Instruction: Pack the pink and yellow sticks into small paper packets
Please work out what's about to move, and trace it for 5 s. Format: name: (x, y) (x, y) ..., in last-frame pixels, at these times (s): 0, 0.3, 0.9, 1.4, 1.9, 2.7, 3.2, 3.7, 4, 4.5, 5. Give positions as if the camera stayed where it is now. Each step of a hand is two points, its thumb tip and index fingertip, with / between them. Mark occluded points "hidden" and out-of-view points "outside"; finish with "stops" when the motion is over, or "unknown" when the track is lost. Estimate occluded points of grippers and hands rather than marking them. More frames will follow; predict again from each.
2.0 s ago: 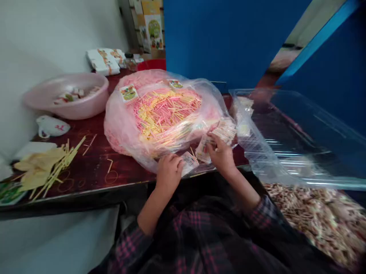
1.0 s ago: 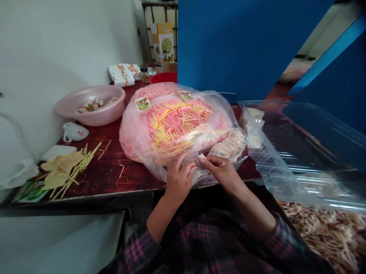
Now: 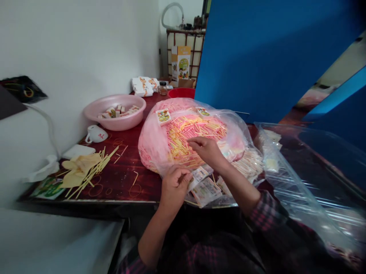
small printed paper packet: (198, 177) (197, 176) (194, 175) (194, 175) (190, 174) (202, 145) (189, 149) (194, 163) (198, 166) (200, 170) (199, 171)
bunch of yellow sticks: hidden hidden hidden hidden hidden hidden (204, 139) (219, 143) (222, 157) (221, 167) (217, 170)
left hand: (190, 174)/(191, 178) (185, 176)/(188, 180) (184, 175)/(186, 179) (184, 174)/(186, 177) (184, 174)/(185, 177) (195, 143)/(193, 148) (187, 144)/(191, 140) (193, 159)/(189, 160) (194, 164)/(192, 164) stops
right hand: (190, 143)/(186, 142) (178, 141)/(181, 142) (176, 146)/(176, 141) (176, 143)/(177, 140) (186, 138)/(185, 141) (191, 152)/(193, 152) (196, 141)/(195, 136) (213, 143)/(211, 148) (209, 156)/(208, 160) (207, 166)/(207, 163) (204, 169)/(204, 167)

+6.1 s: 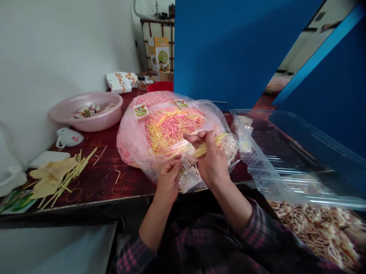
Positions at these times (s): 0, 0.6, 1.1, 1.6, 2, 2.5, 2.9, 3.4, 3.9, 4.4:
small printed paper packet: (188, 159) (189, 162) (191, 157) (211, 158) (207, 150) (206, 164) (208, 164) (206, 166) (204, 168) (202, 170)
small printed paper packet: hidden hidden hidden hidden hidden (194, 176) (193, 176) (187, 164) (180, 166) (171, 164)
bunch of yellow sticks: (207, 147) (199, 152) hidden hidden hidden hidden hidden hidden hidden hidden
left hand: (182, 163)/(181, 163) (186, 161)/(182, 163) (186, 156)/(182, 158) (213, 165)/(208, 163) (204, 154)/(203, 155) (190, 175)/(190, 175) (186, 171)/(188, 174) (187, 162)/(181, 149) (180, 165)/(181, 165) (164, 164)/(168, 162)
right hand: (211, 129)/(199, 136) (188, 146)/(181, 150) (193, 155)/(191, 147) (215, 159)/(212, 148) (212, 151)/(211, 145) (210, 162)/(209, 151) (212, 160)/(209, 154) (197, 158)/(194, 160) (181, 157)/(196, 170) (164, 127)/(167, 131)

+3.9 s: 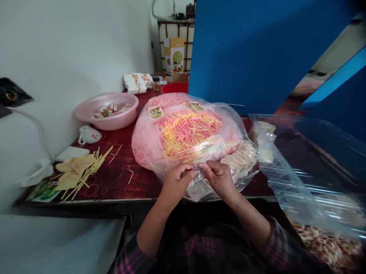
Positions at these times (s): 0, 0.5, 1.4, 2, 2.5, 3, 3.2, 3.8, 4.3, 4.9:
small printed paper packet: (196, 174) (185, 170) (183, 168) (180, 164) (185, 163) (189, 162) (190, 164) (191, 161) (187, 139) (192, 143)
bunch of pink and yellow sticks: hidden hidden hidden (182, 127) (203, 119) (211, 137) (210, 142) (202, 143) hidden hidden
left hand: (196, 172)/(196, 172) (179, 169)/(182, 167) (175, 169)/(179, 170) (178, 163)/(178, 161) (182, 161)/(180, 159) (187, 161)/(184, 158) (186, 160)/(185, 158) (187, 158)/(187, 158) (183, 135)/(183, 136) (188, 142)/(185, 138)
right hand: (198, 164)/(212, 179) (179, 130)/(181, 134) (176, 132)/(180, 133) (178, 128)/(178, 132) (200, 117)/(193, 122) (209, 129)/(204, 134) (206, 138)/(201, 141) (193, 143)/(187, 143) (188, 124)/(181, 125) (189, 135)/(190, 132)

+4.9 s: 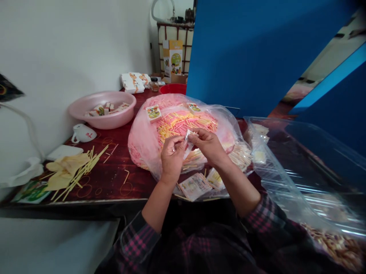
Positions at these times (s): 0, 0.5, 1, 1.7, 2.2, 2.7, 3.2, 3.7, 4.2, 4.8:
small printed paper packet: (189, 142) (206, 164) (210, 169) (218, 174) (214, 174) (212, 172) (217, 173) hidden hidden hidden
stack of filled paper packets: (237, 158) (237, 158) (237, 158) (237, 158) (237, 158) (237, 158) (236, 161) (231, 162) (229, 166) (229, 171)
left hand: (185, 141)/(183, 138) (208, 168)/(202, 169) (204, 165)/(204, 172) (200, 184)/(202, 183) (194, 177)/(195, 180) (197, 177)/(199, 179) (207, 179)/(209, 171) (213, 173)/(218, 158) (216, 176)/(221, 157) (221, 181)/(223, 155)
right hand: (187, 134)/(187, 132) (208, 158)/(207, 150) (215, 165)/(217, 161) (224, 171)/(220, 162) (215, 174)/(215, 161) (213, 173)/(213, 162) (223, 171)/(223, 166) (239, 161)/(242, 155) (239, 162)/(233, 160) (247, 166)/(234, 160)

